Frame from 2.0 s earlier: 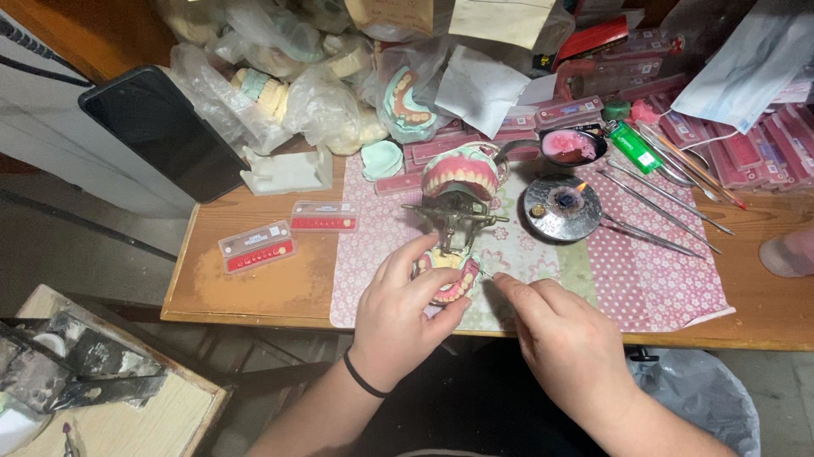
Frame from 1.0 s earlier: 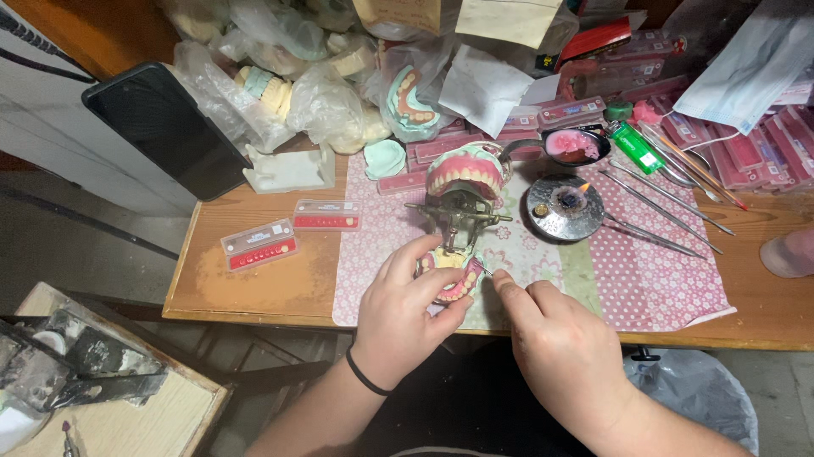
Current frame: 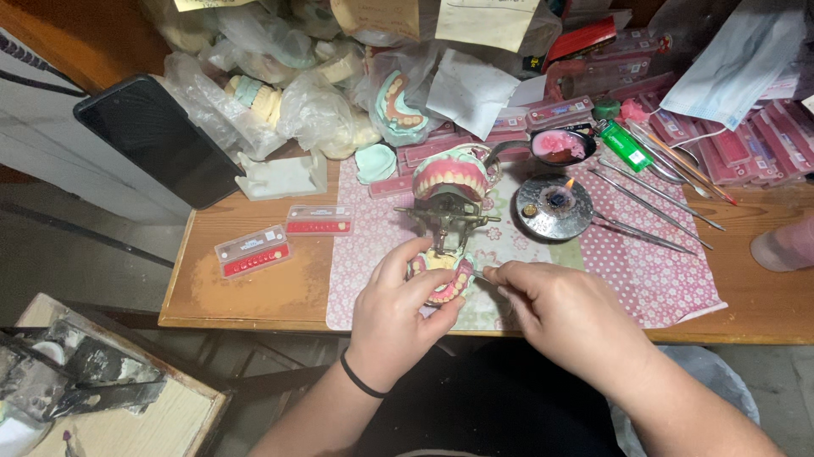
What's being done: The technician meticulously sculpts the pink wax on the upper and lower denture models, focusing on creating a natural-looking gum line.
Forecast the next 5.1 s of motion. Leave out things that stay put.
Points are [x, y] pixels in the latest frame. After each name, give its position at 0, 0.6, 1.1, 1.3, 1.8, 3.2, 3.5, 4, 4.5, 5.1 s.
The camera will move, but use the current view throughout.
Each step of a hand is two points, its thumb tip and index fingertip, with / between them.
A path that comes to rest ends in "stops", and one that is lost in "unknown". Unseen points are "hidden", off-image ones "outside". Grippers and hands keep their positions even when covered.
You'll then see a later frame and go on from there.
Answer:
metal wax knife: [488, 279] [528, 263] [725, 282] [726, 284] [747, 292] [785, 296] [772, 297] outside outside [669, 232]
articulator with upper and lower denture models: [448, 225] [444, 226] [418, 222] [413, 222] [413, 223] [409, 223] [408, 222] [385, 207] [397, 212] [429, 221]
left hand: [456, 298]/[451, 276] [457, 297]/[448, 281] [458, 295]/[450, 274] [454, 295]/[446, 271] [456, 295]/[447, 271] [456, 295]/[445, 272] [456, 294]/[443, 271] [426, 295]/[416, 267] [446, 298]/[433, 269] [470, 308]/[440, 260]
right hand: [504, 297]/[494, 286] [544, 279]/[521, 268] [723, 281]/[724, 304] [716, 278]/[744, 315] [691, 283]/[764, 326] [756, 301]/[759, 288] [751, 301]/[741, 291] outside outside [671, 234]/[655, 223]

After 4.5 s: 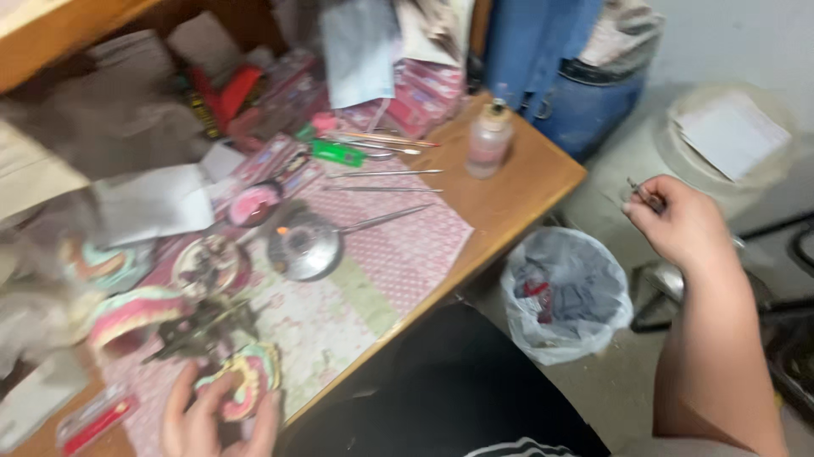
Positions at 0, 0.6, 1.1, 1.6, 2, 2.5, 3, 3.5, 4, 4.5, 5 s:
metal wax knife: [644, 196] [396, 208] [354, 237] [354, 237] [354, 237] [354, 237] [354, 237] [354, 237] hidden hidden hidden
clear tooth case with red strip: [97, 420] [97, 420] [97, 420] [97, 420] [97, 420] [133, 401] [124, 411] [115, 422] [105, 433] stops
small artificial tooth: [123, 410] [123, 410] [123, 410] [123, 410] [123, 410] hidden hidden hidden outside outside hidden
articulator with upper and lower denture models: [201, 334] [245, 316] [296, 281] stops
left hand: [274, 391]/[236, 381] [275, 398]/[217, 381] outside outside outside [110, 411]/[119, 418] [128, 399]/[119, 408] [128, 407]/[119, 413] outside outside outside
right hand: [630, 210]/[640, 208] [411, 201]/[396, 200] [385, 235]/[426, 256] [307, 449]/[294, 402] outside outside outside/[158, 456] outside outside outside outside

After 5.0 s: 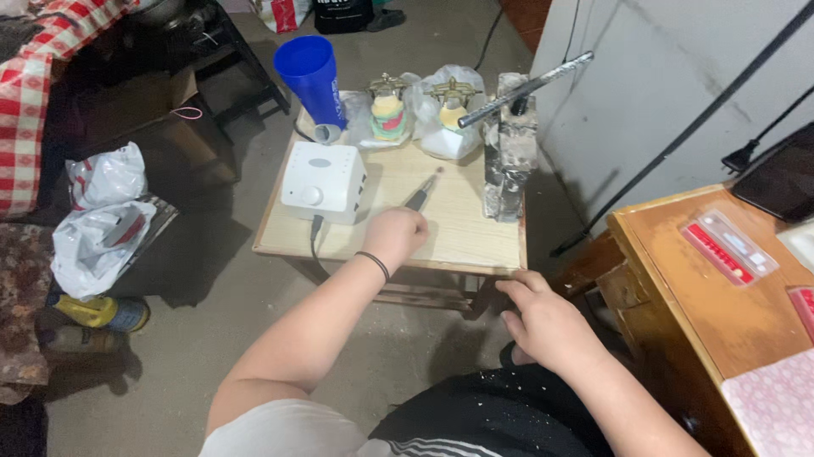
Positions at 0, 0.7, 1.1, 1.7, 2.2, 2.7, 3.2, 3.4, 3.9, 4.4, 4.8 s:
small artificial tooth: hidden hidden hidden [503, 274] [522, 286] [520, 287] [525, 291] stops
grey rotary handpiece with pink bur: [417, 199] [512, 269] [505, 293] [547, 296] [559, 299] [540, 299] [544, 306] stops
left hand: [425, 231]/[427, 230] [407, 260]/[415, 250] [357, 226]/[360, 224] [508, 276]/[508, 271] [520, 287]/[523, 282] [523, 289]/[523, 277] [529, 293]/[527, 283] stops
right hand: [507, 317]/[501, 285] [495, 248]/[488, 274] [496, 265]/[488, 254] [518, 278]/[510, 293] [523, 287]/[521, 296] [511, 299]/[531, 311] [515, 299]/[533, 320] [516, 300]/[530, 320] [520, 300]/[535, 323] [522, 303]/[541, 320] [521, 302]/[543, 320]

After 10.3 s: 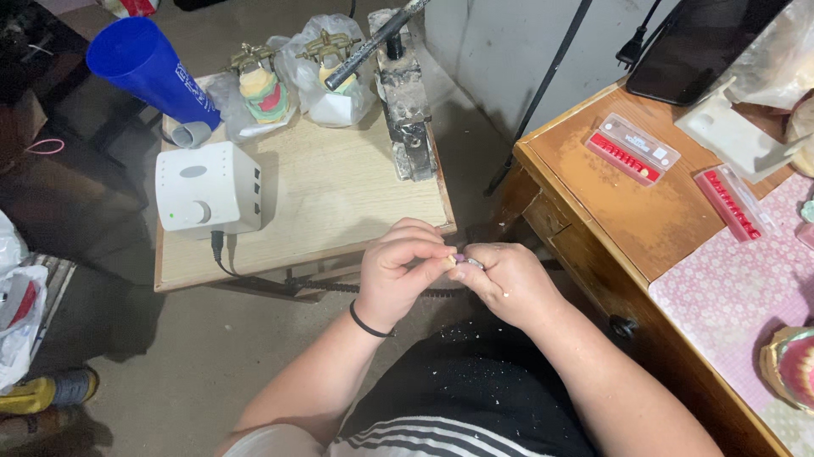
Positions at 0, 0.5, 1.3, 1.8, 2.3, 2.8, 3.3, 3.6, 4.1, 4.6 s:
grey rotary handpiece with pink bur: [476, 264] [476, 265] [474, 264] [474, 264] [475, 260] [495, 263] [475, 260] [480, 262] [477, 261] [473, 261]
left hand: [456, 260]/[452, 250] [454, 259]/[451, 249] [455, 258]/[451, 250] [453, 253]/[451, 246] [449, 251]/[446, 245] [452, 266]/[456, 258] [446, 271]/[447, 265] [339, 234]/[337, 234] [238, 243]/[255, 241] [456, 320]/[456, 314]
right hand: [451, 263]/[473, 279] [451, 264]/[474, 281] [454, 263]/[465, 281] [455, 259]/[465, 278] [454, 256]/[474, 276] [455, 270]/[457, 275] [455, 267]/[458, 268] [453, 281]/[475, 257] [434, 288]/[459, 259] [428, 249]/[455, 224]

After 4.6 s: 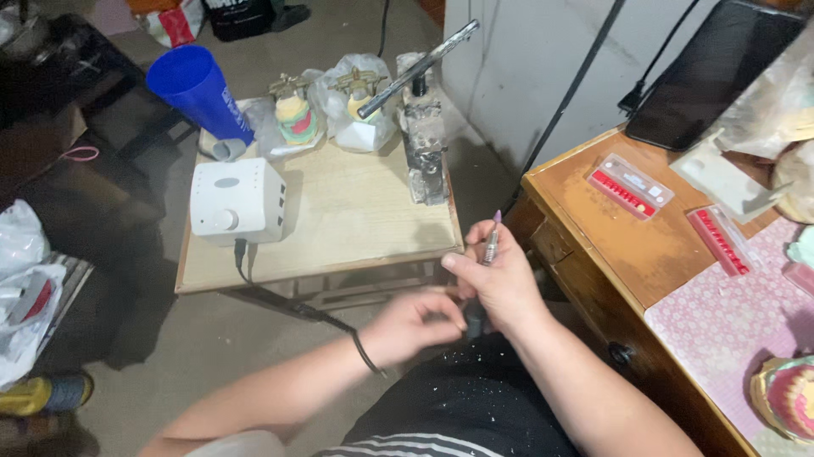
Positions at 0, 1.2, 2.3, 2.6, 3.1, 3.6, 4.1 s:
clear tooth case with red strip: [721, 240] [721, 240] [721, 240] [718, 224] [794, 272] outside hidden
small artificial tooth: hidden hidden [520, 269] [615, 293] [696, 272] hidden hidden
grey rotary handpiece with pink bur: [485, 273] [349, 200] [405, 229] [405, 229] [405, 229] hidden hidden
left hand: [465, 330]/[465, 325] [396, 237]/[391, 235] [521, 270]/[514, 267] [618, 293]/[608, 289] [701, 274]/[686, 273] [734, 327]/[734, 319] [695, 236]/[718, 211]
right hand: [443, 260]/[468, 239] [602, 305]/[722, 271] [536, 250]/[529, 215] [739, 266]/[744, 260] outside outside outside

